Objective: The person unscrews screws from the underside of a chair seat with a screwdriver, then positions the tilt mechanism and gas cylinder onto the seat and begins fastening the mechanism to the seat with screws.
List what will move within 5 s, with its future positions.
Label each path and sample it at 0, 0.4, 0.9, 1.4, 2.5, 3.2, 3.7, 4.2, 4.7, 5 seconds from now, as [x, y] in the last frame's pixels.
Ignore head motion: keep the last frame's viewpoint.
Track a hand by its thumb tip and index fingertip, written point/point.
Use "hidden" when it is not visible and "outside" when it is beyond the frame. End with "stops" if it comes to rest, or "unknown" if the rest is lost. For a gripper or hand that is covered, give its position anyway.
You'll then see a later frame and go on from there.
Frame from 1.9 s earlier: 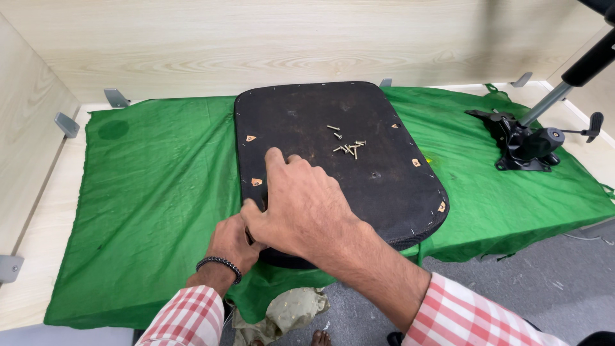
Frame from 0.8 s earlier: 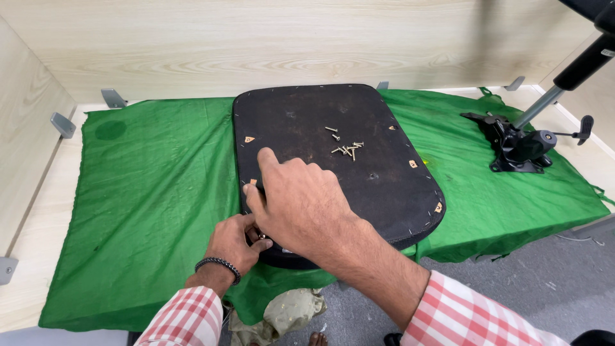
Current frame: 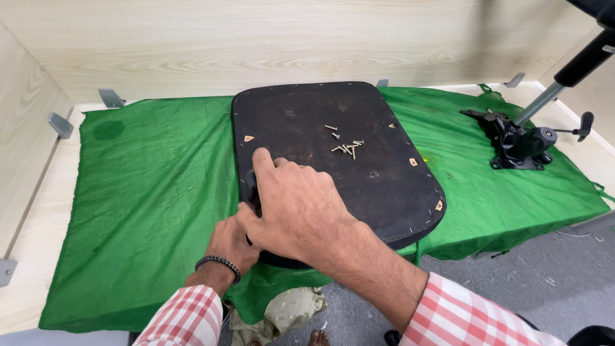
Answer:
black-handled screwdriver: [252, 188] [254, 195] [258, 201] [258, 201] [256, 203] [255, 198] [254, 195] [255, 191] [256, 188] [256, 186]
left hand: [264, 238]/[260, 222] [266, 237]/[264, 214] [269, 246]/[259, 232] [268, 247]/[257, 234] [269, 242]/[259, 218] [267, 233]/[262, 219] [267, 241]/[262, 217] [268, 247]/[259, 237] [268, 247]/[258, 238] [271, 243]/[259, 228]
right hand: [250, 208]/[273, 181] [257, 213]/[269, 179] [255, 200]/[275, 177] [257, 201]/[276, 180] [255, 203]/[272, 183] [257, 209]/[272, 177] [260, 210]/[272, 176] [254, 187]/[277, 182] [250, 188]/[276, 181] [247, 194]/[278, 168]

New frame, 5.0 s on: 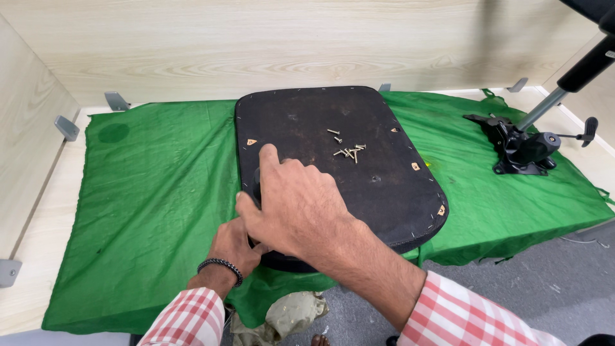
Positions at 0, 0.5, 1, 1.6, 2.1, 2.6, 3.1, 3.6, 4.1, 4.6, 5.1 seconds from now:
black-handled screwdriver: [258, 188] [258, 196] [259, 204] [257, 196] hidden hidden hidden hidden [257, 199] stops
right hand: [249, 197]/[279, 171] [250, 190]/[284, 179] [254, 201]/[277, 167] [250, 199]/[277, 190] [252, 194]/[275, 189] [255, 191]/[280, 189] [256, 193]/[278, 187] [267, 209]/[273, 168] [254, 215]/[262, 188] [254, 203]/[275, 194] [254, 195]/[279, 193]

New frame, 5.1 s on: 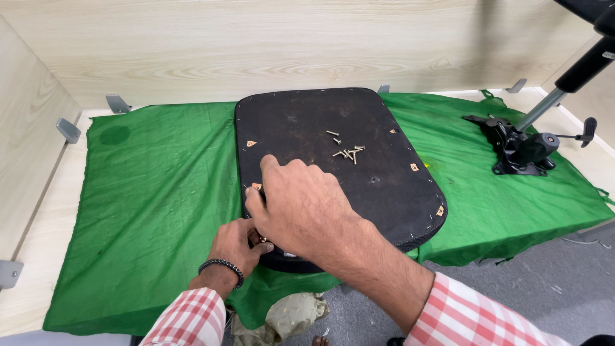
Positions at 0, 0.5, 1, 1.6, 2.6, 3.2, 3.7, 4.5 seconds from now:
left hand: [269, 249]/[260, 241] [271, 249]/[261, 242] [273, 244]/[263, 226] [266, 235]/[261, 218] [270, 251]/[263, 240] [269, 251]/[262, 241] [268, 247]/[256, 243] [259, 236]/[257, 231]
right hand: [255, 196]/[280, 194] [257, 198]/[280, 193] [251, 199]/[272, 181] [256, 207]/[269, 182] [252, 188]/[274, 185] [249, 191]/[273, 185] [241, 195]/[271, 192] [243, 221]/[260, 171]

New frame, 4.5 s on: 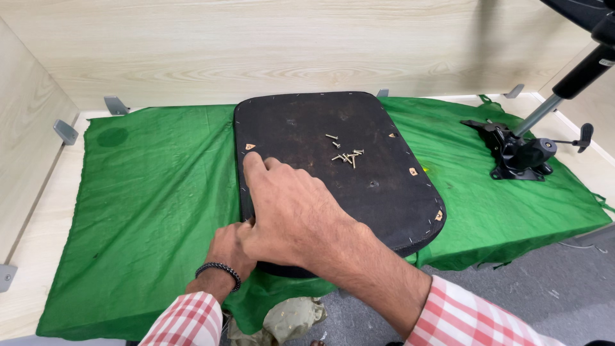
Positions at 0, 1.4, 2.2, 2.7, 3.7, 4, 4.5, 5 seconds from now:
left hand: [258, 239]/[257, 233] [269, 248]/[258, 239] [265, 239]/[261, 234] [260, 240]/[256, 235] [268, 244]/[262, 226] [270, 247]/[261, 241] [268, 246]/[259, 241] [263, 248]/[256, 247]
right hand: [243, 223]/[261, 173] [261, 215]/[267, 191] [251, 226]/[261, 189] [251, 223]/[265, 193] [260, 220]/[277, 186] [252, 200]/[284, 206] [255, 210]/[288, 207] [253, 234]/[276, 210]

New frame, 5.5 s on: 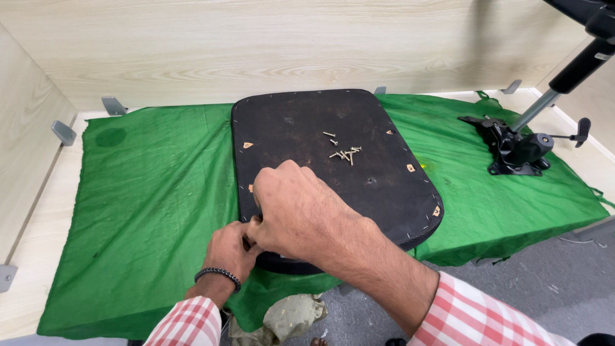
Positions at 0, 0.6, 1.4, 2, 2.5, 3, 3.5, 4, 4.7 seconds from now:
black-handled screwdriver: hidden hidden hidden hidden [258, 216] [260, 210] [261, 204] [255, 203] [305, 172]
single metal screw: hidden [261, 241] [260, 241] [260, 241] [260, 240] [261, 240] [261, 241] [263, 230] [265, 215]
left hand: [263, 246]/[256, 241] [268, 248]/[255, 248] [266, 246]/[259, 242] [268, 246]/[254, 245] [261, 247]/[252, 245] [270, 249]/[259, 241] [267, 248]/[254, 249] [264, 242]/[253, 240] [270, 217]/[259, 216]
right hand: [260, 224]/[281, 210] [265, 209]/[288, 208] [282, 224]/[283, 213] [277, 217]/[297, 213] [263, 233]/[259, 212] [272, 220]/[285, 209] [268, 218]/[269, 200] [268, 223]/[255, 212] [303, 180]/[310, 166]

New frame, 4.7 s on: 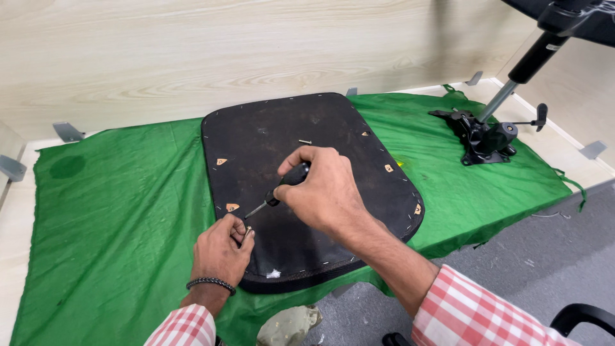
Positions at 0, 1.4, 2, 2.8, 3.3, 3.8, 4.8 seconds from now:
black-handled screwdriver: [283, 185] [334, 191] [358, 174] [360, 142] [355, 140] [335, 163] [340, 177]
single metal screw: [248, 232] [298, 198] [316, 162] hidden hidden hidden hidden
left hand: [253, 233]/[241, 233] [300, 202]/[293, 201] [317, 188]/[286, 162] [345, 156]/[337, 136] [308, 164]/[302, 161] [271, 199]/[266, 196] [259, 218]/[261, 208]
right hand: [281, 194]/[288, 178] [349, 210]/[351, 194] [366, 194]/[372, 181] [364, 161]/[369, 142] [362, 157]/[361, 138] [345, 183]/[343, 162] [372, 188]/[377, 181]

